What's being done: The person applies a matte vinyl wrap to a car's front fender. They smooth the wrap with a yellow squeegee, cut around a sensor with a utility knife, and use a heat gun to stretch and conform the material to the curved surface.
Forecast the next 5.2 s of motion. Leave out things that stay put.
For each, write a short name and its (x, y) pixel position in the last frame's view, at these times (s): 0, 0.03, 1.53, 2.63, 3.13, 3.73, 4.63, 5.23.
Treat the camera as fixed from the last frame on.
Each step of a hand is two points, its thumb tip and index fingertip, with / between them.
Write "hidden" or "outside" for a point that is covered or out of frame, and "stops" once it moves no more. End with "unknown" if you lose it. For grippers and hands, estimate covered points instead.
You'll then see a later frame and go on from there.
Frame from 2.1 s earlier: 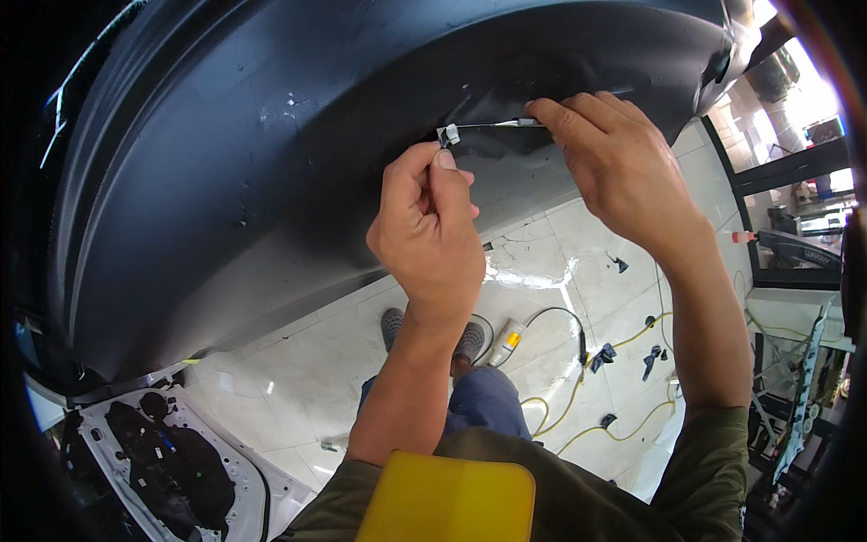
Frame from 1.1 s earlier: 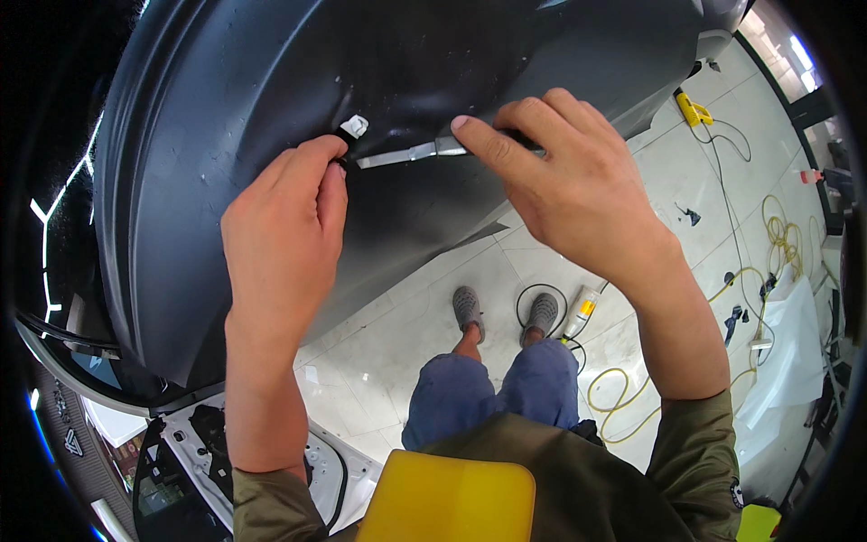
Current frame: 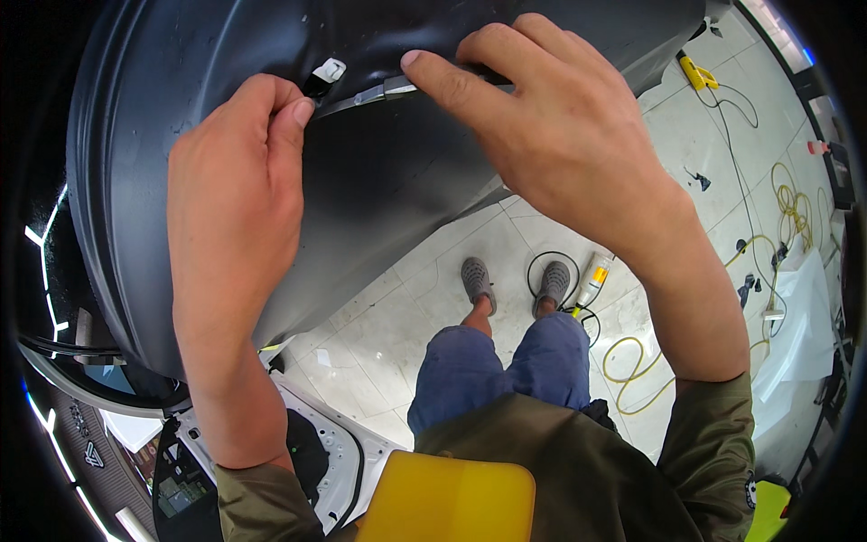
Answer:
silver utility knife: (398, 87) (397, 86) (568, 164) (309, 252) (372, 312) (367, 317) (118, 261) (268, 168)
yellow squeegee: (450, 501) (450, 501) (450, 501) (450, 501) (450, 501) (450, 501) (333, 88) (381, 143)
left hand: (301, 99)/(290, 117) (302, 98)/(291, 115) (399, 301)/(404, 290) (298, 281)/(329, 268) (340, 328)/(368, 305) (339, 330)/(368, 310) (160, 256)/(154, 231) (246, 103)/(310, 81)
right hand: (492, 113)/(426, 69) (492, 111)/(428, 68) (579, 199)/(567, 161) (452, 452)/(508, 424) (324, 144)/(374, 39) (353, 209)/(340, 129) (351, 125)/(308, 92) (418, 98)/(444, 91)

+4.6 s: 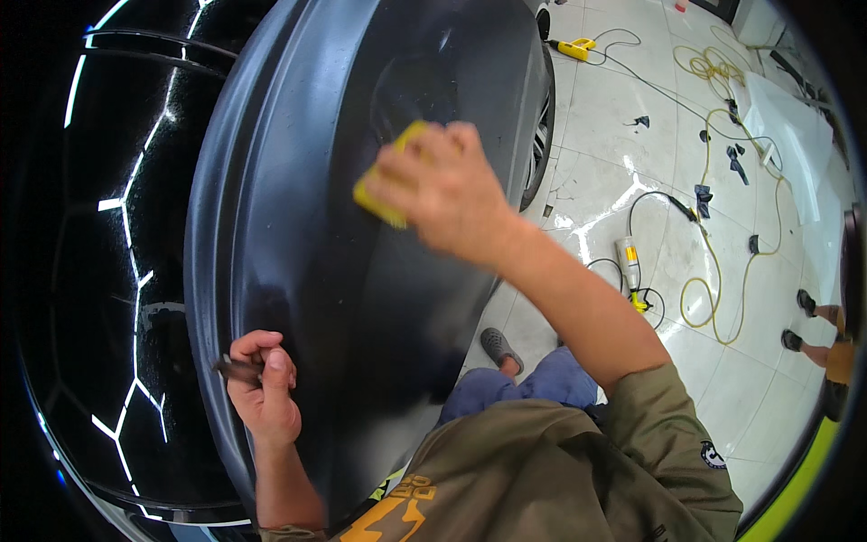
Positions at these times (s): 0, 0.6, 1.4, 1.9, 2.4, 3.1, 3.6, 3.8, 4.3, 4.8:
silver utility knife: (241, 369) (363, 255) (377, 267) (376, 266) (381, 277) (386, 270) stops
yellow squeegee: (394, 175) (418, 212) (422, 212) (430, 287) (430, 267) (431, 239) (413, 217) (423, 205) (409, 196) (456, 184)
left hand: (286, 357)/(276, 333) (329, 215)/(369, 186) (337, 231)/(374, 204) (334, 228)/(371, 205) (340, 234)/(373, 211) (344, 233)/(378, 208) (349, 234)/(382, 202) (343, 238)/(379, 206) (341, 235)/(378, 199) (341, 240)/(376, 206)
right hand: (409, 200)/(377, 186) (435, 172)/(444, 163) (434, 173)/(440, 161) (433, 272)/(392, 221) (456, 237)/(400, 196) (444, 193)/(453, 176) (439, 169)/(440, 156) (438, 152)/(443, 141) (430, 150)/(434, 139) (469, 173)/(473, 151)

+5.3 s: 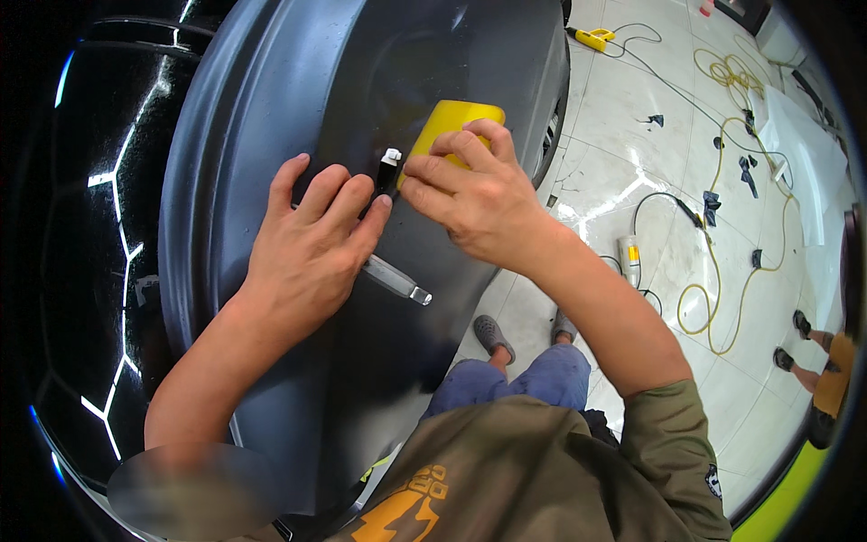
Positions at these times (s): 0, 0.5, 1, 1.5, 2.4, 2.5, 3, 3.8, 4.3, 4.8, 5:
silver utility knife: (392, 278) (395, 271) (401, 280) (408, 271) (493, 296) (488, 305) (420, 185) (414, 179) (406, 189) stops
yellow squeegee: (452, 135) (450, 132) (467, 104) (432, 124) (452, 481) (444, 475) (552, 180) (519, 80) (486, 117) (427, 157) (516, 102)
left hand: (347, 234)/(379, 202) (351, 232)/(381, 200) (356, 242)/(383, 206) (355, 236)/(385, 194) (562, 307)/(584, 258) (559, 322)/(573, 269) (389, 175)/(394, 130) (376, 189)/(403, 137) (367, 187)/(397, 137) (366, 188)/(400, 140) (373, 182)/(406, 133)
right hand: (428, 201)/(416, 185) (428, 197)/(414, 181) (447, 154)/(428, 131) (433, 178)/(406, 167) unknown

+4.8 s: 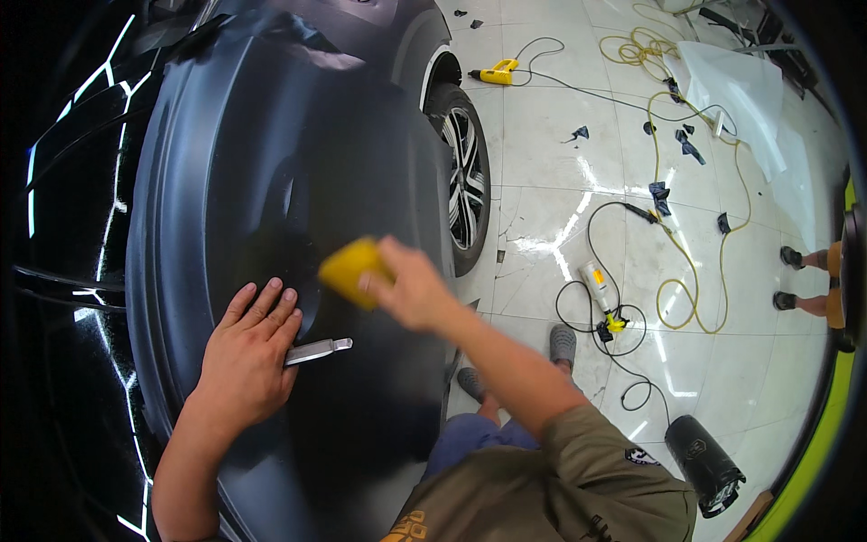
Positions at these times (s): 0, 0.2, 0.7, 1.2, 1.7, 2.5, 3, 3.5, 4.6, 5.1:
silver utility knife: (313, 351) (316, 350) (323, 351) (323, 352) (328, 347) (304, 420) hidden hidden hidden hidden
yellow squeegee: (356, 272) (422, 192) (408, 255) (397, 308) (388, 221) (414, 515) stops
spray bottle with yellow trigger head: (599, 290) (599, 290) (599, 290) (599, 290) (599, 290) (599, 290) (599, 290) (590, 292) (597, 450) (643, 384)
left hand: (283, 361)/(295, 313) (286, 355)/(298, 305) (292, 359)/(303, 315) (291, 359)/(297, 312) (295, 359)/(304, 312) (314, 460)/(320, 426) (466, 498)/(459, 485) (466, 469)/(455, 465) (571, 387)/(577, 399) (585, 334)/(604, 316)
right hand: (368, 266)/(383, 249) (422, 199)/(431, 191) (412, 258)/(416, 245) (403, 308)/(400, 290) (383, 223)/(393, 195) (420, 448)/(356, 354) (629, 340)/(631, 339) (609, 316)/(595, 317) (577, 468)/(589, 449) (649, 372)/(623, 316)

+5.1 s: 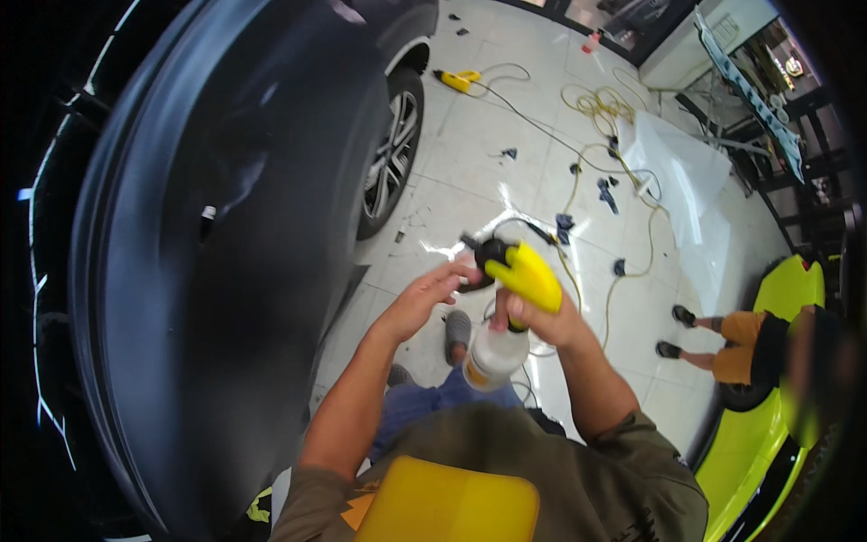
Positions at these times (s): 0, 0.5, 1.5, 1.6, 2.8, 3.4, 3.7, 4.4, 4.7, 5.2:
yellow squeegee: (451, 504) (451, 504) (451, 504) (451, 504) (451, 504) (451, 504) (451, 504) (451, 504) (275, 132) (241, 131)
spray bottle with yellow trigger head: (503, 332) (409, 275) (438, 271) (441, 271) (439, 250) stops
left hand: (457, 281)/(476, 275) (442, 326)/(446, 319) (242, 217)/(231, 162) (244, 216)/(233, 158) (236, 227)/(231, 164) (235, 196)/(242, 126) (233, 205)/(239, 137) (253, 235)/(250, 174) (259, 227)/(257, 164) unknown
right hand: (506, 304)/(490, 260) (364, 244)/(353, 186) (422, 271)/(429, 260) (431, 281)/(439, 272) (234, 216)/(237, 173) (237, 184)/(249, 133) (240, 196)/(245, 142) (284, 351)/(225, 318) (283, 152)/(273, 117) (245, 164)/(244, 116)

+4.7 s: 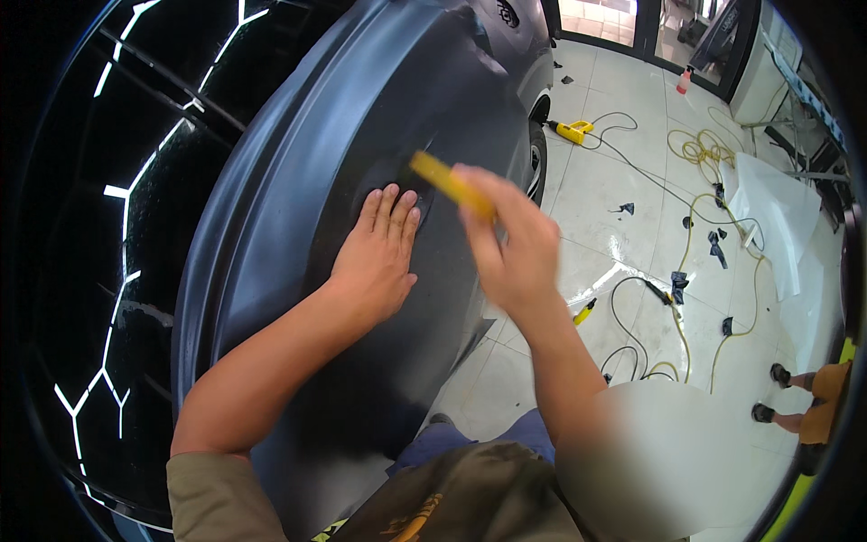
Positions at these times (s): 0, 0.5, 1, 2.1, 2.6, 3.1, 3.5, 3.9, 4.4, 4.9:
yellow squeegee: (452, 186) (405, 177) (417, 186) (422, 187) (408, 217) (408, 165) (426, 183) (405, 215) (382, 232) (380, 237)
right hand: (469, 209)/(462, 171) (405, 212)/(405, 162) (414, 213)/(408, 172) (409, 220)/(400, 178) (410, 247)/(395, 212) (411, 220)/(388, 194) (407, 232)/(402, 190) (405, 246)/(422, 199) (392, 254)/(406, 203) (392, 256)/(403, 204)

